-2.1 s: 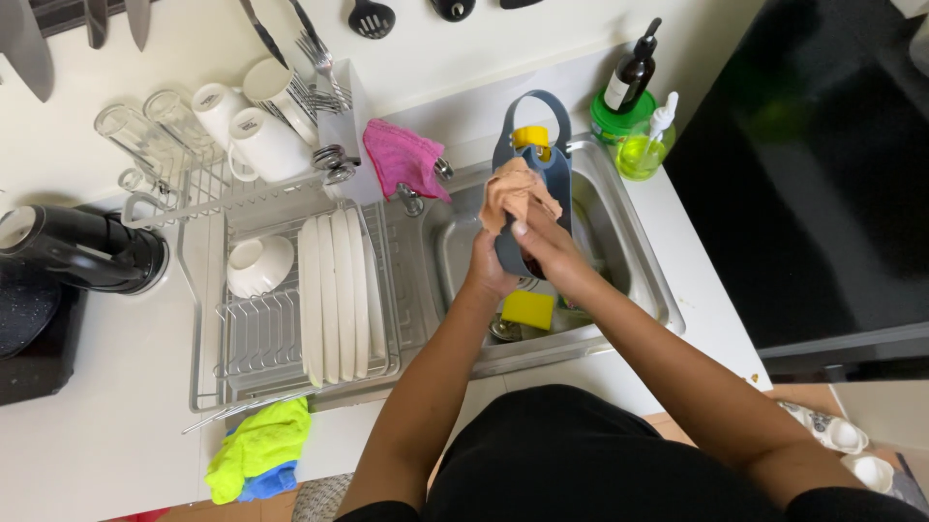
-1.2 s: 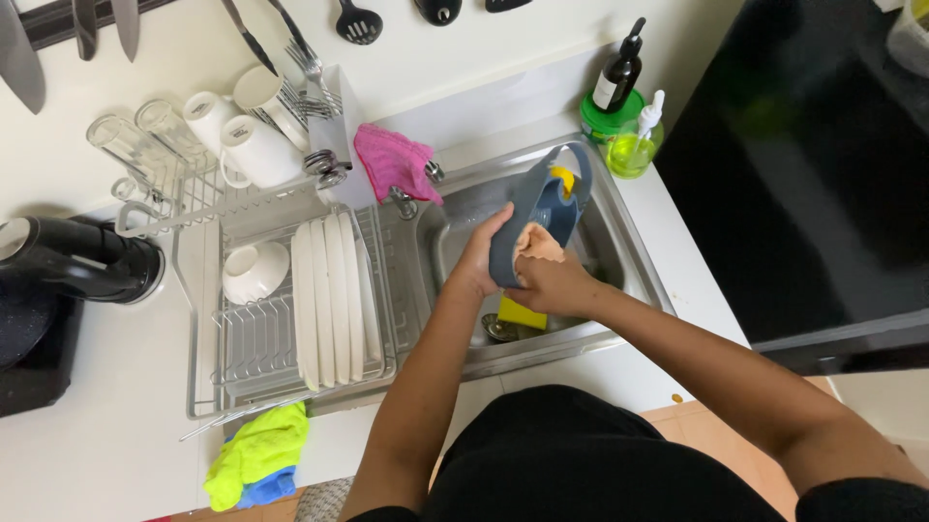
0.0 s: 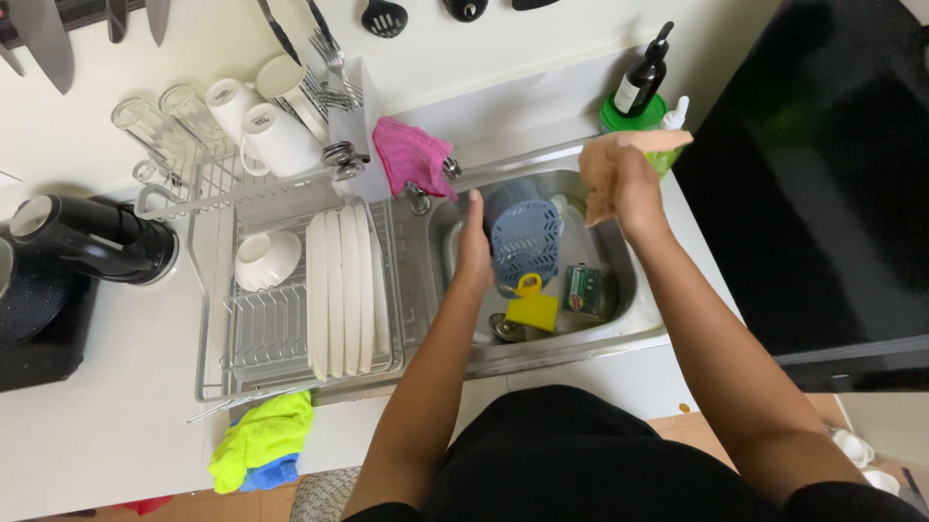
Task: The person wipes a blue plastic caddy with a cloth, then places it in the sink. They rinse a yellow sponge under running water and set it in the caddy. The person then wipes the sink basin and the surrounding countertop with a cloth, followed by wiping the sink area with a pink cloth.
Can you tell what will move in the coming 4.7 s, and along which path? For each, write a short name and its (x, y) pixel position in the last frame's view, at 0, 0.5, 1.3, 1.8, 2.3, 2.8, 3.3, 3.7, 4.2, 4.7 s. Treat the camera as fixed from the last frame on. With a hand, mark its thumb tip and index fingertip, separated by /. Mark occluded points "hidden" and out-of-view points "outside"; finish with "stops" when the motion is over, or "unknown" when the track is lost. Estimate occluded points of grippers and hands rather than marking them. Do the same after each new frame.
blue plastic caddy: (524, 244) (539, 223) (471, 247) (569, 237) (551, 208) (546, 193) (574, 234) (549, 238) (521, 226) (531, 189)
peach cloth: (610, 167) (579, 242) (567, 257) (593, 215) (598, 202) (558, 273) (621, 277) (604, 284) (544, 211) (519, 218)
left hand: (483, 195)/(512, 200) (522, 199)/(528, 227) (539, 202)/(541, 221) (531, 201)/(531, 233) (518, 199)/(545, 219) (572, 217)/(545, 231) (568, 245)/(550, 216) (496, 209)/(541, 203) (483, 207)/(532, 194) (515, 209)/(525, 197)
right hand: (618, 149)/(598, 168) (557, 174)/(538, 176) (559, 168)/(548, 194) (596, 161)/(558, 187) (606, 189)/(583, 197) (590, 188)/(568, 192) (597, 207)/(577, 209) (578, 215)/(553, 212) (562, 206)/(547, 206) (522, 253)/(526, 226)

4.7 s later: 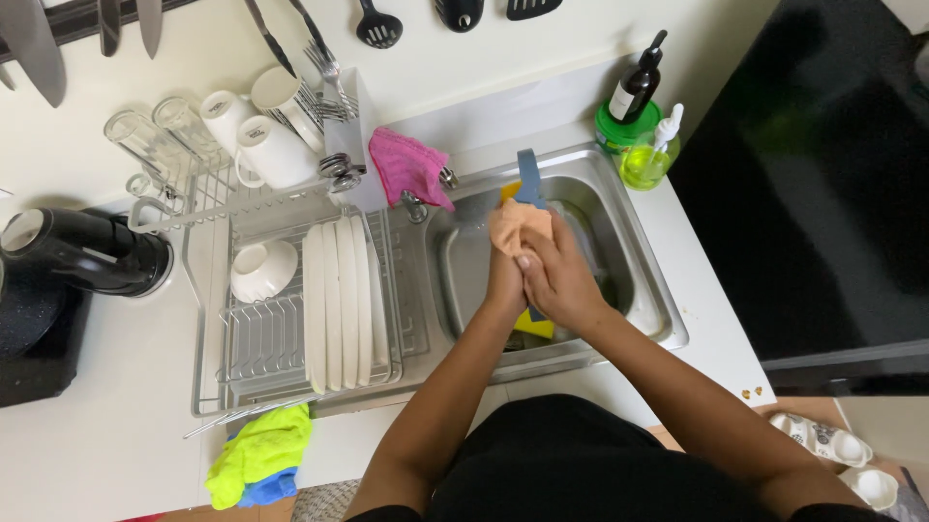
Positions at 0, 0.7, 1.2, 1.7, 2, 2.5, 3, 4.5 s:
blue plastic caddy: (528, 196) (518, 159) (511, 182) (551, 235) (548, 245) (557, 275) (549, 298) (547, 258)
peach cloth: (517, 226) (513, 186) (555, 235) (578, 232) (597, 214) (623, 184) (595, 196) (584, 229)
left hand: (513, 216)/(523, 203) (520, 200)/(514, 181) (491, 192)/(506, 187) (510, 206)/(553, 204) (509, 209)/(551, 214) (547, 233)/(571, 238) (546, 242)/(566, 267) (545, 229)/(555, 220)
right hand: (520, 261)/(523, 234) (538, 211)/(543, 179) (568, 274)/(578, 240) (628, 224)/(620, 192) (634, 202)/(610, 187) (609, 182)/(604, 167) (584, 211)/(583, 207) (599, 205)/(588, 203)

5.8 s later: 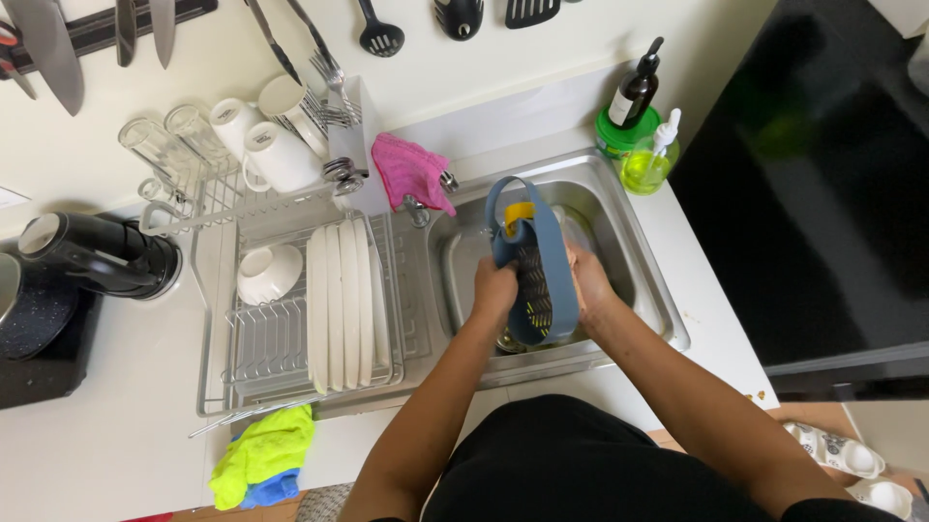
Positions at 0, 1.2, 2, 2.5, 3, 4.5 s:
blue plastic caddy: (534, 268) (510, 266) (500, 255) (497, 253) (502, 265) (607, 255)
peach cloth: (575, 283) (548, 294) (545, 304) (548, 319) (562, 305) (674, 316)
left hand: (516, 262)/(522, 256) (497, 266)/(494, 246) (482, 265)/(471, 252) (483, 267)/(462, 249) (490, 276)/(485, 263) (586, 265)/(578, 238)
right hand: (561, 233)/(540, 236) (523, 246)/(518, 246) (522, 250)/(534, 261) (523, 285)/(540, 289) (564, 264)/(558, 272) (648, 233)/(654, 220)

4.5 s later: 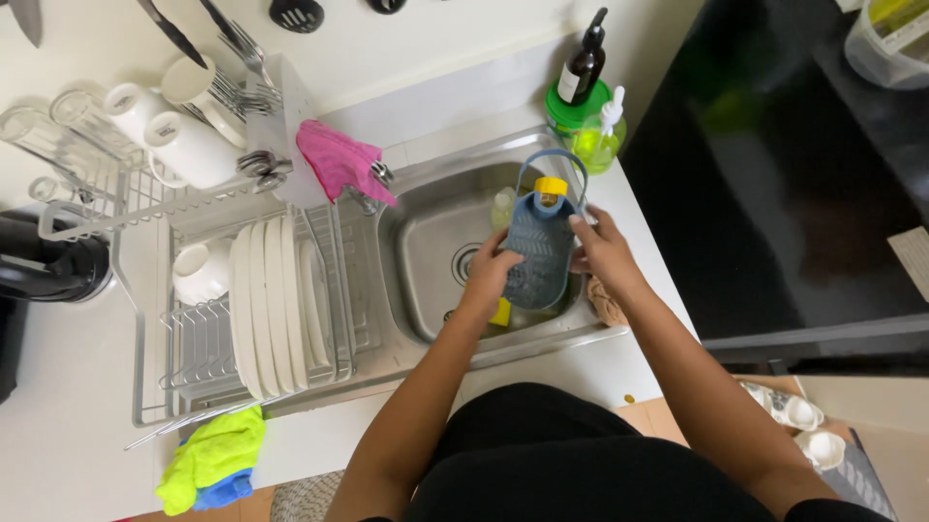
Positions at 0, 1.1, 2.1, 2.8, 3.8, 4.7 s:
blue plastic caddy: (539, 244) (486, 133) (492, 116) (493, 115) (460, 133) (456, 133)
left hand: (517, 256)/(512, 228) (444, 141)/(444, 150) (474, 128)/(455, 139) (466, 127)/(459, 140) (432, 152)/(419, 160) (436, 153)/(415, 173)
right hand: (574, 220)/(583, 205) (527, 103)/(529, 105) (531, 115)/(533, 123) (532, 119)/(532, 125) (498, 135)/(498, 135) (494, 136)/(500, 131)

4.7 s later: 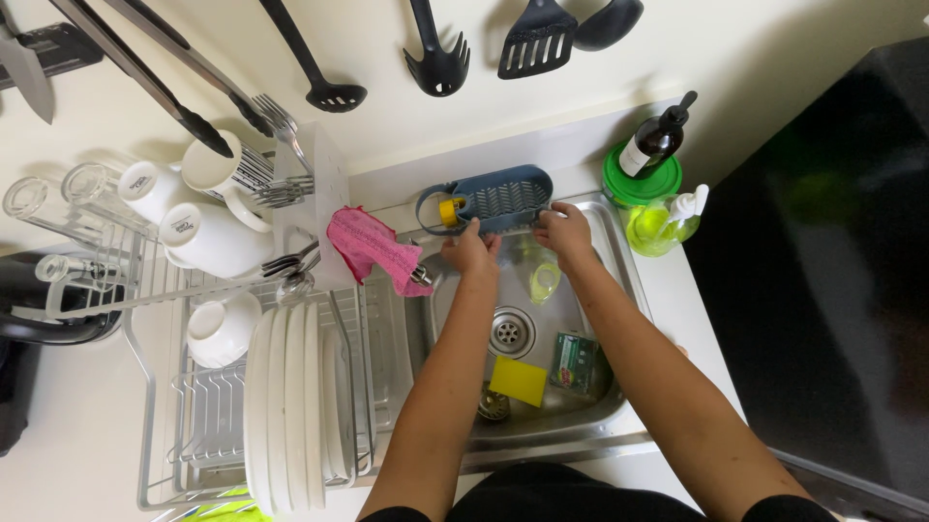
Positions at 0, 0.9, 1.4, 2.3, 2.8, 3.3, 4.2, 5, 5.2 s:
green packaged scouring sponge: (573, 362) (573, 362) (573, 362) (563, 324) (464, 304) (489, 309) (498, 252) (497, 193) (496, 193)
left hand: (476, 221)/(450, 235) (506, 309)/(507, 263) (495, 352)/(498, 303) (515, 390)/(523, 349) (466, 333)/(441, 310) (473, 343)/(468, 319) (465, 278)/(452, 272) (482, 207)/(471, 192) (489, 207)/(475, 194)
right hand: (543, 213)/(549, 204) (526, 289)/(514, 265) (519, 338)/(503, 309) (541, 385)/(530, 350) (499, 345)/(505, 304) (500, 337)/(492, 310) (512, 269)/(523, 261) (511, 197)/(513, 194) (514, 196)/(514, 193)

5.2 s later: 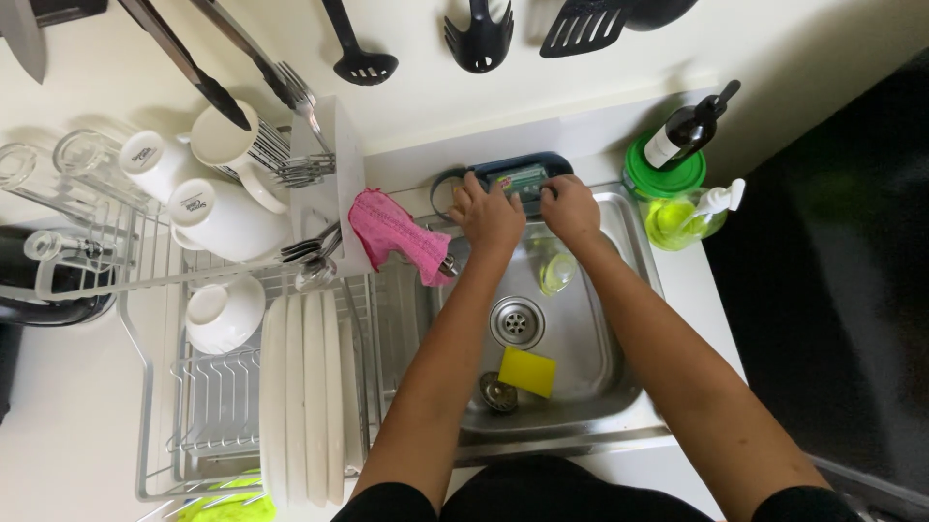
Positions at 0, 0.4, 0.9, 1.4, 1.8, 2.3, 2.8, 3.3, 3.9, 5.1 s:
small clear bottle of yellow-green soap: (556, 271) (556, 271) (556, 271) (556, 271) (556, 271) (556, 271) (562, 280) (570, 269) (577, 219) (557, 151)
left hand: (519, 199)/(503, 184) (532, 215)/(518, 181) (530, 216)/(527, 183) (537, 264)/(525, 223) (520, 333)/(505, 293) (514, 384)/(516, 347) (529, 394)/(536, 356) (537, 333)/(535, 297) (537, 249)/(534, 212) (517, 213)/(520, 206)
right hand: (546, 188)/(545, 185) (551, 194)/(543, 184) (553, 198)/(544, 184) (541, 252)/(535, 231) (520, 319)/(512, 298) (537, 369)/(526, 350) (550, 321)/(576, 300) (553, 294)/(583, 256) (567, 246)/(589, 203) (546, 175)/(569, 136)

